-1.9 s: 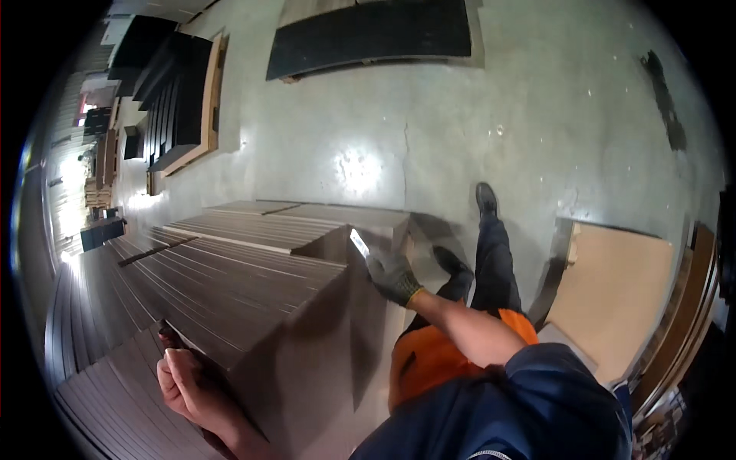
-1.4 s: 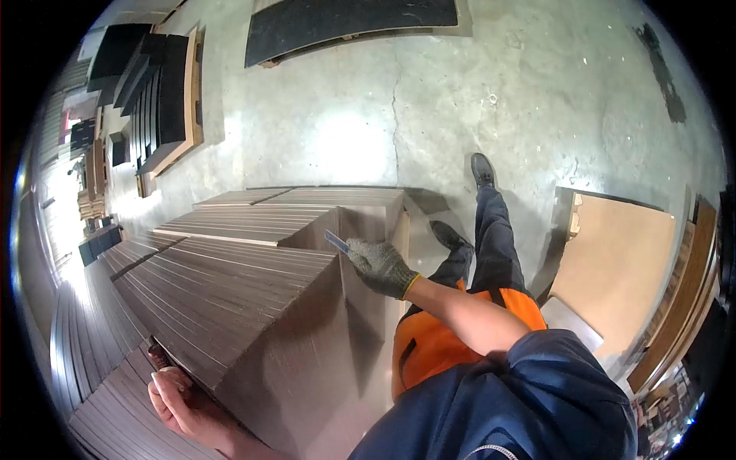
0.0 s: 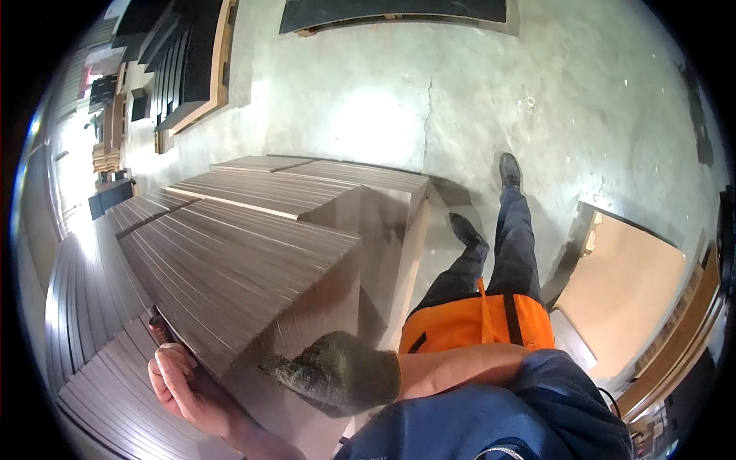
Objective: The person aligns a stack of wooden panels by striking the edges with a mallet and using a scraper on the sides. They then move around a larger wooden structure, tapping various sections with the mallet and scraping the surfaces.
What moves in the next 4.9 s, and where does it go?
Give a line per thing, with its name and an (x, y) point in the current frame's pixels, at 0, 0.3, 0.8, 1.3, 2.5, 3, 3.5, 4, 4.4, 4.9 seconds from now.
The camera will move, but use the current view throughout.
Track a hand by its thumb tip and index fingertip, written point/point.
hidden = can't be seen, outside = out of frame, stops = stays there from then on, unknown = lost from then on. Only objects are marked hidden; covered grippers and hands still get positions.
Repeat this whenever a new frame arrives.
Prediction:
flat metal scraper blade: (269, 369) (358, 229) (276, 327) hidden hidden (246, 405) (355, 231) (347, 235) (339, 239) (327, 245)
left hand: (159, 360)/(183, 381) (158, 359)/(182, 378) (158, 355)/(181, 375) (161, 352)/(186, 375) (144, 358)/(177, 375) (142, 364)/(175, 382) (139, 369)/(172, 388) (142, 370)/(174, 387) (145, 366)/(177, 389) (147, 365)/(181, 384)
right hand: (308, 359)/(293, 344) (376, 245)/(374, 232) (320, 315)/(316, 305) (317, 297)/(312, 275) (296, 339)/(286, 324) (288, 393)/(268, 381) (368, 250)/(366, 235) (350, 274)/(348, 263) (311, 342)/(301, 323) (332, 287)/(330, 287)

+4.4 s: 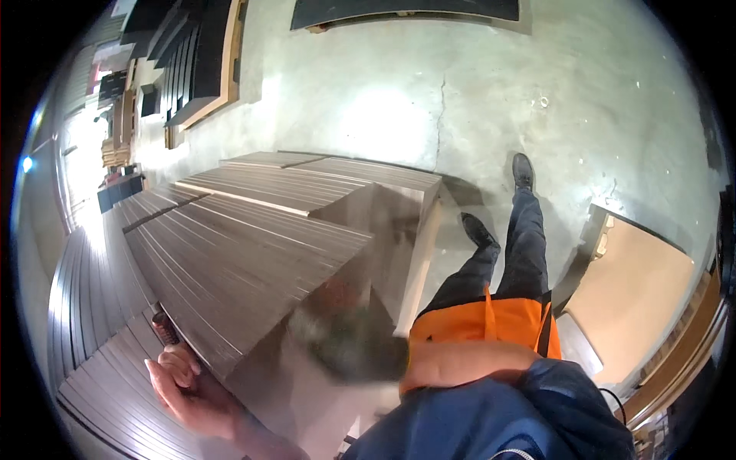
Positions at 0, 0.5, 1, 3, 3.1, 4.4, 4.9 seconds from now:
flat metal scraper blade: (350, 238) (338, 244) hidden (180, 408) (182, 402) (648, 168) (650, 183)
left hand: (147, 365)/(180, 388) (150, 364)/(184, 384) (139, 383)/(177, 386) (146, 407)/(182, 418) (149, 404)/(184, 413) (333, 240)/(316, 230) (304, 258)/(298, 245)
right hand: (319, 343)/(309, 323) (342, 287)/(340, 287) (276, 402)/(251, 378) (353, 276)/(353, 262) (378, 260)/(377, 246) (651, 220)/(636, 217) (653, 231)/(636, 230)

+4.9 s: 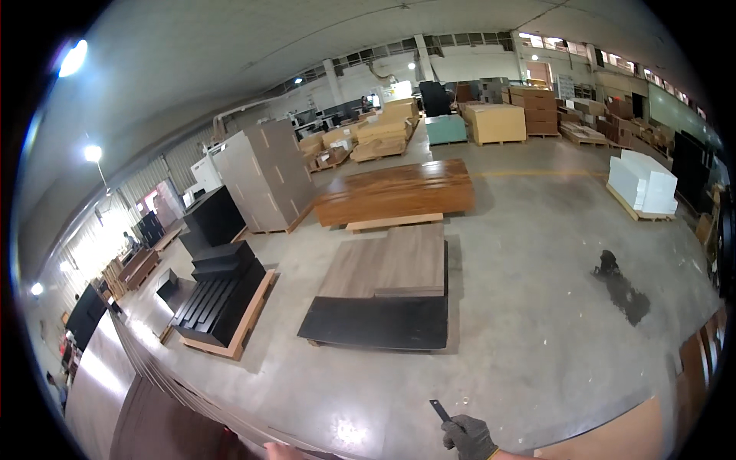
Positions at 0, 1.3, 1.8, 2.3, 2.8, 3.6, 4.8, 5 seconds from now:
flat metal scraper blade: (442, 413) (449, 415) (453, 421) (457, 419) (427, 422) (438, 409) (440, 403) (453, 393)
left hand: outside/(290, 457) outside/(316, 459) (312, 459)/(308, 456) outside/(323, 459) (280, 459)/(276, 456) (283, 453)/(282, 452) (329, 459)/(325, 456) outside
right hand: (448, 426)/(446, 431) (454, 430)/(453, 434) (458, 434)/(458, 437) (464, 434)/(464, 436) (434, 435)/(435, 438) (447, 420)/(447, 424) (449, 410)/(456, 417) (460, 402)/(467, 410)

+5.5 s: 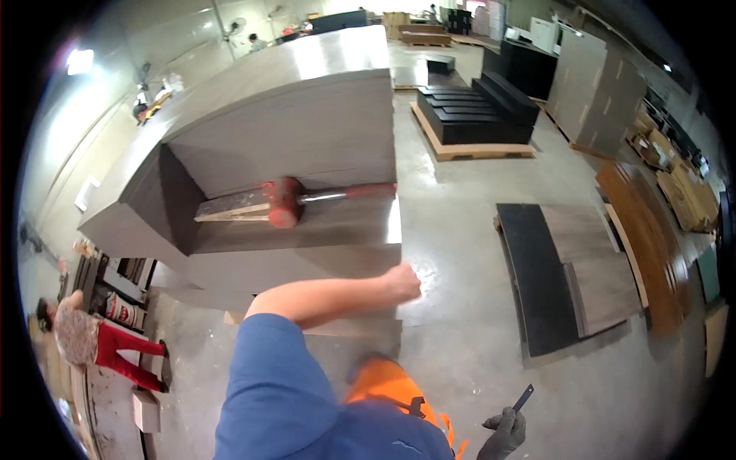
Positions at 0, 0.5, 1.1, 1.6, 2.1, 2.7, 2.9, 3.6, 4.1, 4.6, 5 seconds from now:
flat metal scraper blade: (522, 400) (370, 354) (221, 361) hidden hidden hidden hidden (116, 171) (123, 179) (116, 183) (116, 183)
red rubber mallet: (296, 201) (296, 201) (323, 195) (337, 198) (368, 227) (287, 327) (254, 314) (275, 326) (271, 324) (174, 300) (129, 245)
left hand: (406, 302)/(403, 297) (375, 366)/(383, 363) (222, 364)/(233, 367) (204, 366)/(215, 368) (194, 338)/(202, 346) (139, 292)/(140, 291) (89, 227)/(88, 223) (116, 174)/(118, 170) (121, 181)/(124, 175) (97, 212)/(93, 201) (101, 218)/(97, 201)
right hand: (513, 411)/(505, 416) (381, 369)/(378, 366) (338, 205)/(332, 181) (345, 199)/(348, 185) (396, 214)/(407, 208) (279, 329)/(290, 315) (237, 321)/(248, 307) (252, 327)/(265, 317) (248, 329)/(256, 329) (163, 294)/(166, 296) (138, 242)/(141, 238)

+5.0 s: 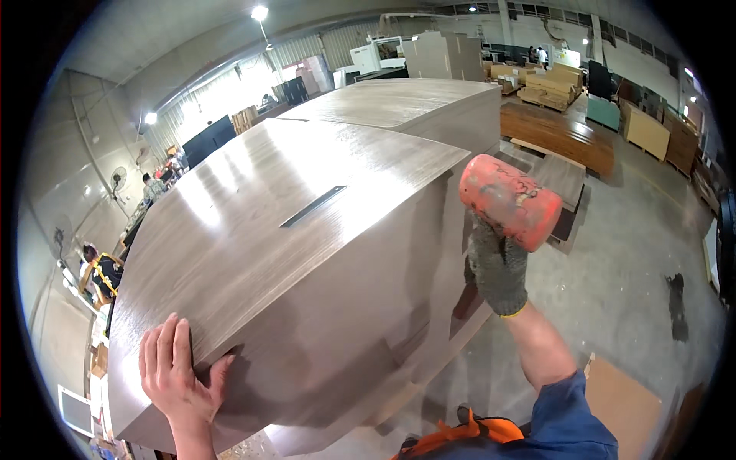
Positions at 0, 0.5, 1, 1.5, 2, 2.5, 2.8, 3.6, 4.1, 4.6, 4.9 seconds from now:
red rubber mallet: (507, 209) (482, 215) (459, 232) (479, 329) (441, 360) (418, 367) (399, 364) (401, 354) (390, 343) (416, 356) (393, 337)
left hand: (220, 355)/(181, 323) (221, 350)/(186, 317) (216, 349)/(185, 317) (198, 341)/(180, 313) (163, 332)/(150, 316) (138, 341)/(120, 322) (148, 334)/(131, 316) (169, 328)/(149, 311) (183, 325)/(162, 309) (180, 320)/(160, 305) (177, 320)/(157, 307)
right hand: (479, 229)/(473, 227) (462, 236)/(457, 225) (445, 255)/(444, 231) (462, 334)/(462, 341) (426, 375)/(425, 377) (406, 378)/(409, 376) (387, 373)/(389, 372) (395, 372)/(397, 370) (380, 364)/(379, 370) (391, 365)/(390, 363) (389, 359)/(390, 358)

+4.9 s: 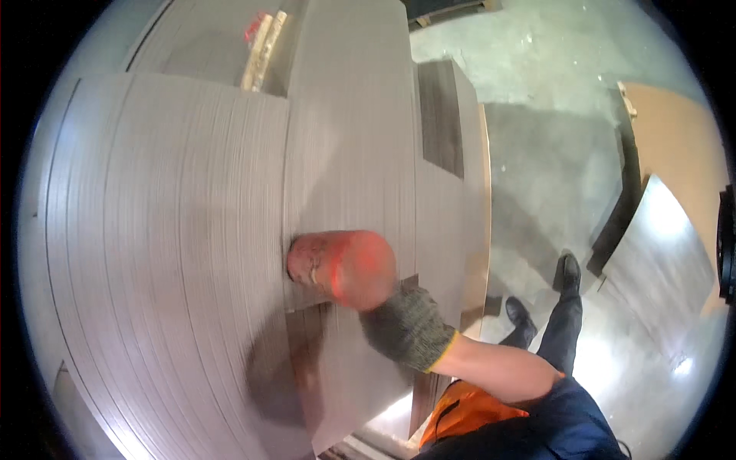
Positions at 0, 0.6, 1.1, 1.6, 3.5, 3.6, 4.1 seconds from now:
red rubber mallet: (345, 271) (386, 200) (342, 69) (325, 64) (525, 260) (416, 266) (414, 261)
right hand: (368, 301)/(367, 300) (378, 261)/(386, 244) (362, 110)/(370, 97) (354, 116)/(361, 91) (430, 288)/(440, 276) (418, 292)/(426, 284) (425, 296)/(436, 286)

